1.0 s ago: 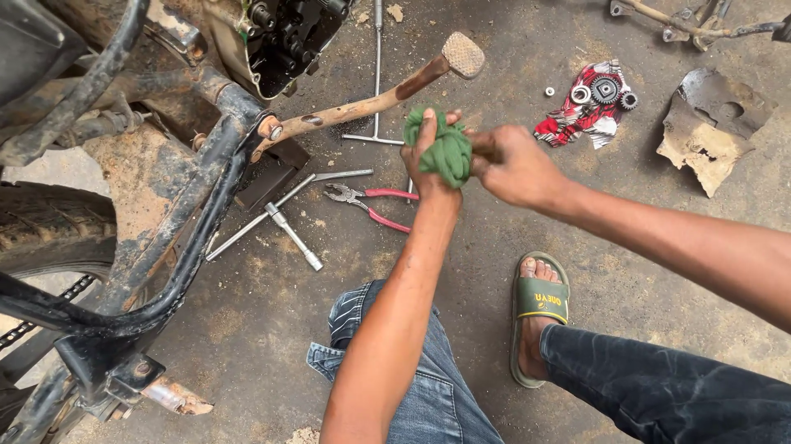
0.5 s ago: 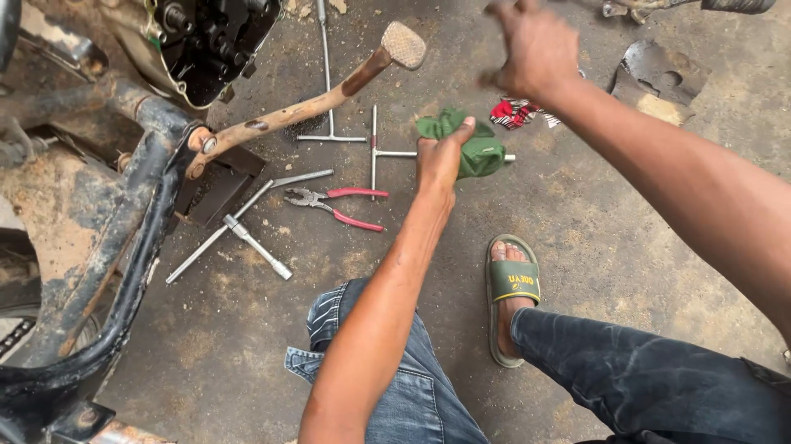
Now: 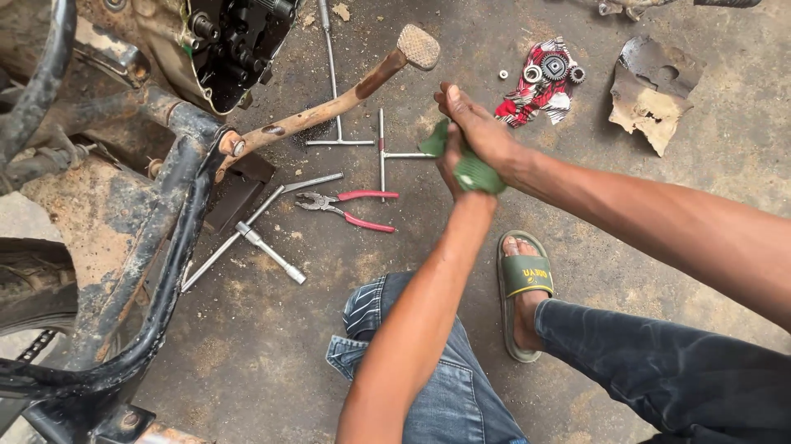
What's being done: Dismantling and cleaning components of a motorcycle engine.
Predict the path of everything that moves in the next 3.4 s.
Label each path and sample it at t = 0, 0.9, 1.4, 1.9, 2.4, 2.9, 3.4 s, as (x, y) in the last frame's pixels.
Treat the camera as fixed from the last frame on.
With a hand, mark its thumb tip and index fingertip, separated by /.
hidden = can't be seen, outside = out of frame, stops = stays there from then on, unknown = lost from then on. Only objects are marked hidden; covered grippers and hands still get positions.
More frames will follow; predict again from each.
green cloth rag: (467, 163) (476, 130) (414, 104) (388, 109) (416, 111) (383, 96) (389, 40)
left hand: (448, 123)/(461, 115) (453, 89)/(474, 89) (406, 64)/(410, 70) (379, 82)/(384, 91) (443, 110)/(419, 122) (417, 89)/(385, 97) (379, 103)/(355, 93)
right hand: (454, 94)/(445, 89) (485, 103)/(455, 71) (406, 50)/(399, 58) (413, 27)/(389, 42) (416, 48)/(390, 72) (402, 12)/(393, 25) outside

